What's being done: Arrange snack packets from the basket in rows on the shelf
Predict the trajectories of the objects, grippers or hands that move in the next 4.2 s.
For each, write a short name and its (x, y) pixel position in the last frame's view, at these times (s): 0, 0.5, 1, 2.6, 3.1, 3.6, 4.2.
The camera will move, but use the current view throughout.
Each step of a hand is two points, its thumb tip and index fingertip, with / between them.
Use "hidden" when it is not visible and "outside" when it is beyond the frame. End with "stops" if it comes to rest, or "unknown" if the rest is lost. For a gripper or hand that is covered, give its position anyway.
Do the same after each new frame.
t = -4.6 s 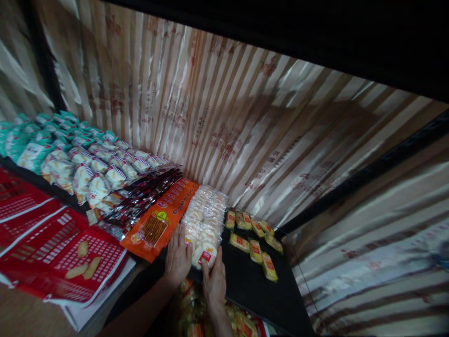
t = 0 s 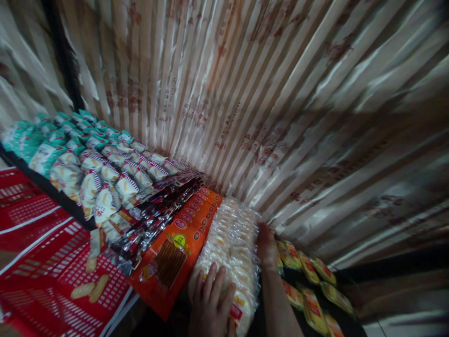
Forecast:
white rice cracker packet with red label: (236, 310) (236, 310) (234, 317) stops
left hand: (232, 310)/(235, 286) (230, 306)/(233, 281) (219, 313)/(228, 290) (191, 257)/(197, 239) (184, 261)/(194, 250) outside outside

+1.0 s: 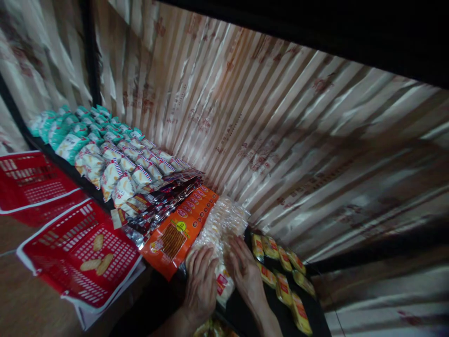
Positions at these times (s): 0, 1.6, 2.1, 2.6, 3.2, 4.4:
left hand: (213, 276)/(220, 261) (191, 240)/(196, 226) (186, 240)/(195, 234) outside outside outside

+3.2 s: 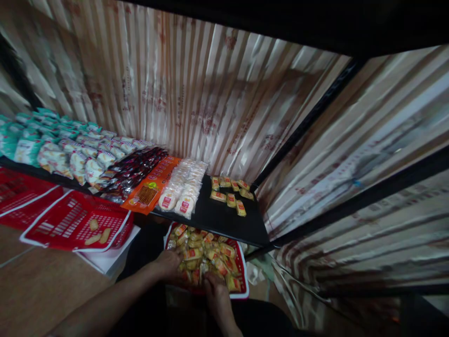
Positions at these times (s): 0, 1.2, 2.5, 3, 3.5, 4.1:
left hand: (181, 271)/(184, 260) (180, 257)/(183, 253) (197, 254)/(198, 255) (193, 261)/(195, 263) (193, 270)/(194, 271) (202, 224)/(199, 225)
right hand: (209, 280)/(202, 277) (203, 296)/(193, 292) (197, 286)/(197, 277) (196, 291)/(196, 282) (199, 302)/(194, 294) (210, 262)/(204, 255)

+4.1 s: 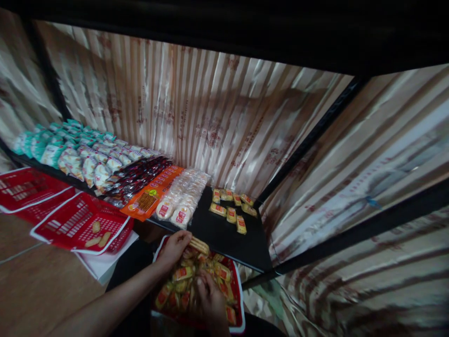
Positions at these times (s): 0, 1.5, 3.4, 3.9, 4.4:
small yellow snack packet: (199, 246) (219, 215) (214, 184) stops
left hand: (193, 235)/(192, 237) (216, 216)/(218, 210) unknown
right hand: (201, 280)/(196, 271) (220, 220)/(219, 217) (216, 185)/(217, 186) (217, 184)/(216, 184) (222, 195)/(224, 192)

